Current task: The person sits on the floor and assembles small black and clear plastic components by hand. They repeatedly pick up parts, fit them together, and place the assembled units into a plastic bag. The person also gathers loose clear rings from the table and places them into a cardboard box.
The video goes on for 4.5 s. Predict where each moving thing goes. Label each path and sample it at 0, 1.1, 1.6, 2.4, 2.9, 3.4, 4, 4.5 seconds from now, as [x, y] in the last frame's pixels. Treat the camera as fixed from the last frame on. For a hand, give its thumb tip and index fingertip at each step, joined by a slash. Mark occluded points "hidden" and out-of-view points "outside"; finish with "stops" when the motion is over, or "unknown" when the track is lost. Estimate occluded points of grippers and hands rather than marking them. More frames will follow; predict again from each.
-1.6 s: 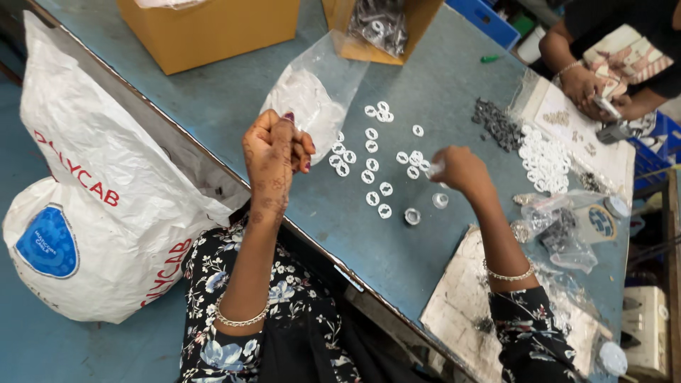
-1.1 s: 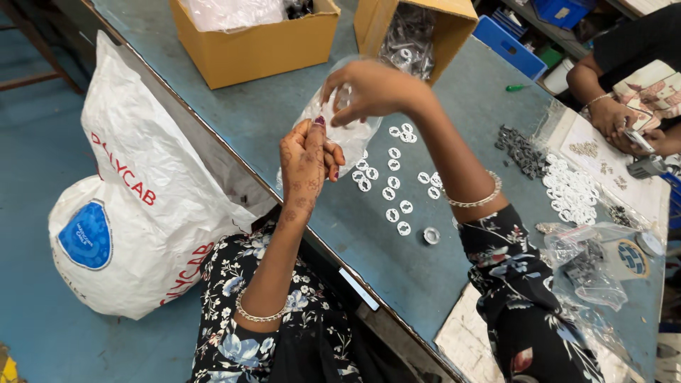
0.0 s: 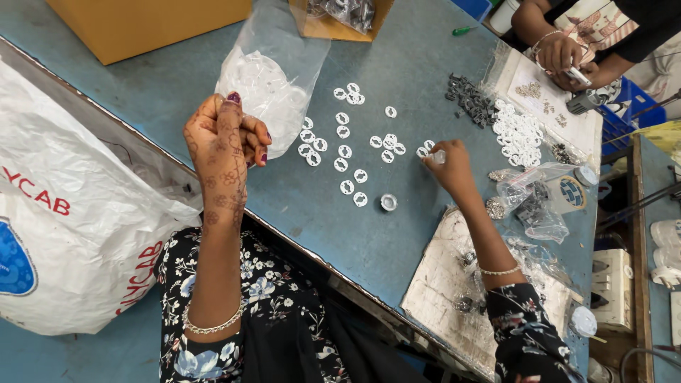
clear plastic bag of clear rings: [271, 85] [244, 94] [244, 83] [228, 11] [280, 30] stops
black round housing with clear lens: [388, 202] [388, 202] [388, 202] [388, 202] [388, 202] [383, 192] [370, 206] [369, 206]
small clear plastic ring: [437, 157] [387, 97] hidden hidden hidden hidden hidden hidden
left hand: [233, 93]/[237, 124] [226, 96]/[232, 126] [221, 83]/[228, 114] outside [203, 0]/[193, 3] [380, 183]/[378, 167] [392, 210]/[392, 185] [384, 206]/[390, 186]
right hand: [426, 160]/[433, 152] [358, 104]/[360, 107] [293, 32]/outside outside [354, 80]/[352, 71] [383, 191]/[381, 173] [397, 192]/[381, 194] [395, 202]/[384, 190]

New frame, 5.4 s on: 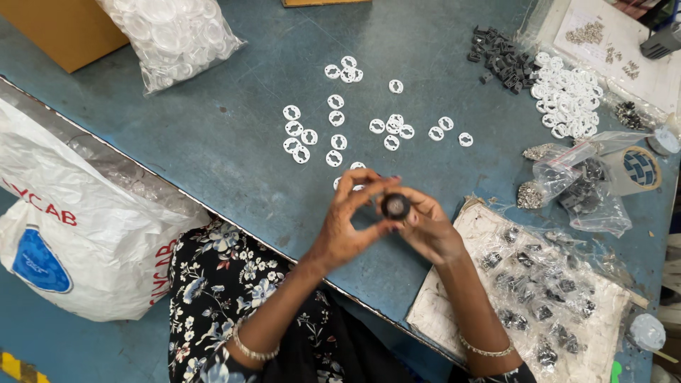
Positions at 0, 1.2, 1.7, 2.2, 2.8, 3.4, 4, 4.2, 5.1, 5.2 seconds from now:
black round housing with clear lens: [395, 206] [418, 276] [420, 282] [422, 285] [359, 197] [367, 204] [366, 202] [360, 197] [366, 211] [370, 211]
left hand: [401, 228]/[397, 180] [427, 307]/[429, 249] [429, 312]/[430, 258] [430, 313]/[434, 264] [369, 213]/[362, 184] [364, 216]/[369, 187] [369, 218]/[364, 187] [363, 209]/[355, 183] [375, 222]/[363, 195] [376, 223]/[365, 198]
right hand: [409, 216]/[389, 192] [391, 206]/[371, 205] [386, 209]/[367, 208] [382, 210]/[364, 209] [395, 210]/[374, 192] [364, 216]/[365, 189] [377, 209]/[375, 198] [373, 210]/[364, 199] [378, 205]/[367, 210] [379, 206]/[367, 213]

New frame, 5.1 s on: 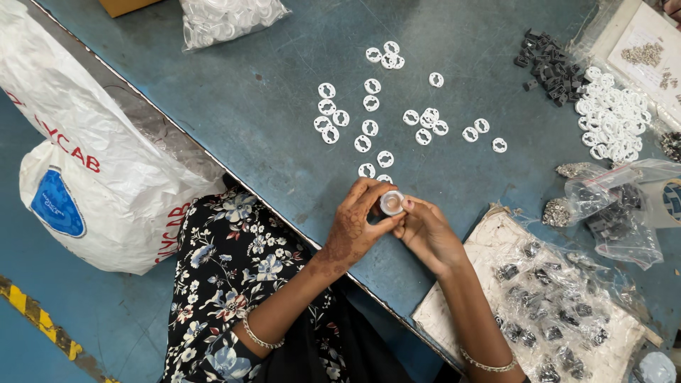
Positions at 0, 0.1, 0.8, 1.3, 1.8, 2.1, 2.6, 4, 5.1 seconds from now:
black round housing with clear lens: [389, 204] [393, 205] [392, 197] [456, 174] [427, 185] [409, 196] [431, 182] [409, 194] [416, 208]
left hand: [402, 217]/[394, 187] [403, 218]/[395, 191] [400, 210]/[386, 190] [389, 192]/[389, 174] [396, 194]/[397, 176] [408, 210]/[405, 178] [396, 189]/[394, 176] [406, 208]/[405, 181] [406, 221]/[410, 197]
right hand: [408, 200]/[394, 204] [408, 201]/[394, 206] [404, 197]/[395, 191] [439, 184]/[462, 167] [419, 199]/[431, 173] [409, 213]/[413, 189] [425, 193]/[444, 179] [406, 211]/[412, 182] [413, 227]/[417, 198]

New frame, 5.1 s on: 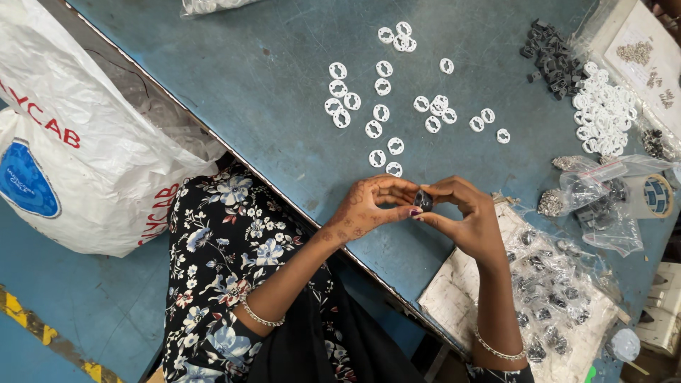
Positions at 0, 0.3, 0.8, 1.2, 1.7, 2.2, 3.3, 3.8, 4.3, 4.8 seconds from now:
black round housing with clear lens: [424, 200] [425, 203] [419, 191] [460, 162] [433, 166] hidden [411, 201] [413, 201] [416, 196] [414, 203]
left hand: [414, 213]/[417, 188] [412, 215]/[417, 191] [413, 200]/[409, 177] [401, 183]/[404, 160] [388, 168]/[396, 156] [402, 173]/[407, 157] [409, 216]/[407, 194] [410, 216]/[410, 191] [408, 215]/[419, 179] [410, 213]/[409, 186]
right hand: [419, 219]/[424, 190] [420, 222]/[424, 194] [415, 208]/[418, 179] [457, 175]/[471, 157] [448, 170]/[451, 163] [418, 194]/[420, 175] [402, 217]/[408, 184] [407, 218]/[412, 185] [416, 210]/[420, 183] [406, 219]/[410, 192]

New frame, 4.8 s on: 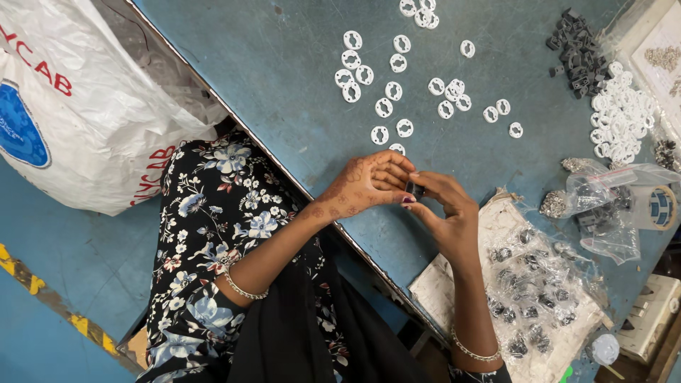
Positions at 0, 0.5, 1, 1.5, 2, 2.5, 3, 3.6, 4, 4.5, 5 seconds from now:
black round housing with clear lens: [415, 189] [415, 193] [439, 177] [434, 184] [416, 206] [418, 196] [417, 195] [444, 187] [435, 190] [440, 181] [423, 187]
left hand: [410, 200]/[412, 171] [398, 179]/[407, 167] [389, 169]/[400, 151] [394, 171]/[405, 154] [416, 220]/[429, 199] [418, 217]/[425, 186] [418, 216]/[416, 189] [406, 171]/[410, 161] [403, 177]/[411, 167] [403, 180]/[412, 167] [421, 204]/[418, 173]
right hand: [405, 205]/[412, 177] [414, 207]/[422, 179] [429, 187]/[449, 177] [428, 195]/[444, 179] [427, 207]/[421, 198] [424, 207]/[423, 189] [425, 212]/[428, 187] [430, 195]/[453, 181] [422, 198]/[444, 181] [430, 195]/[447, 165] [415, 200]/[437, 178]

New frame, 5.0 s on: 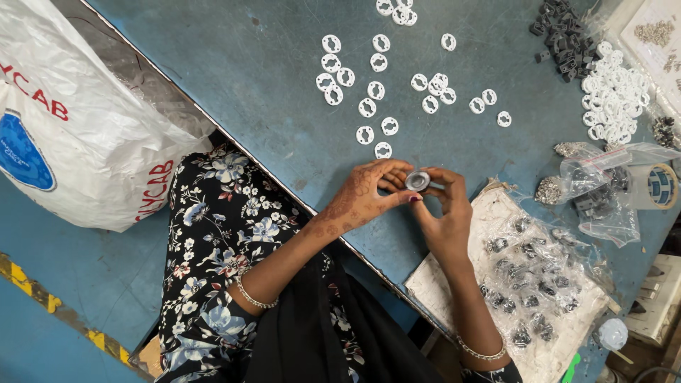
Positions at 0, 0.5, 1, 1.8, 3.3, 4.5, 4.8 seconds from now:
left hand: [415, 198]/[412, 167] [402, 179]/[407, 157] [407, 185]/[412, 162] [412, 194]/[418, 171] stops
right hand: [410, 194]/[430, 171] [417, 195]/[436, 171] [417, 195]/[430, 165] [415, 201]/[428, 178] [413, 195]/[424, 164] [419, 196]/[424, 179] [424, 194]/[426, 176]

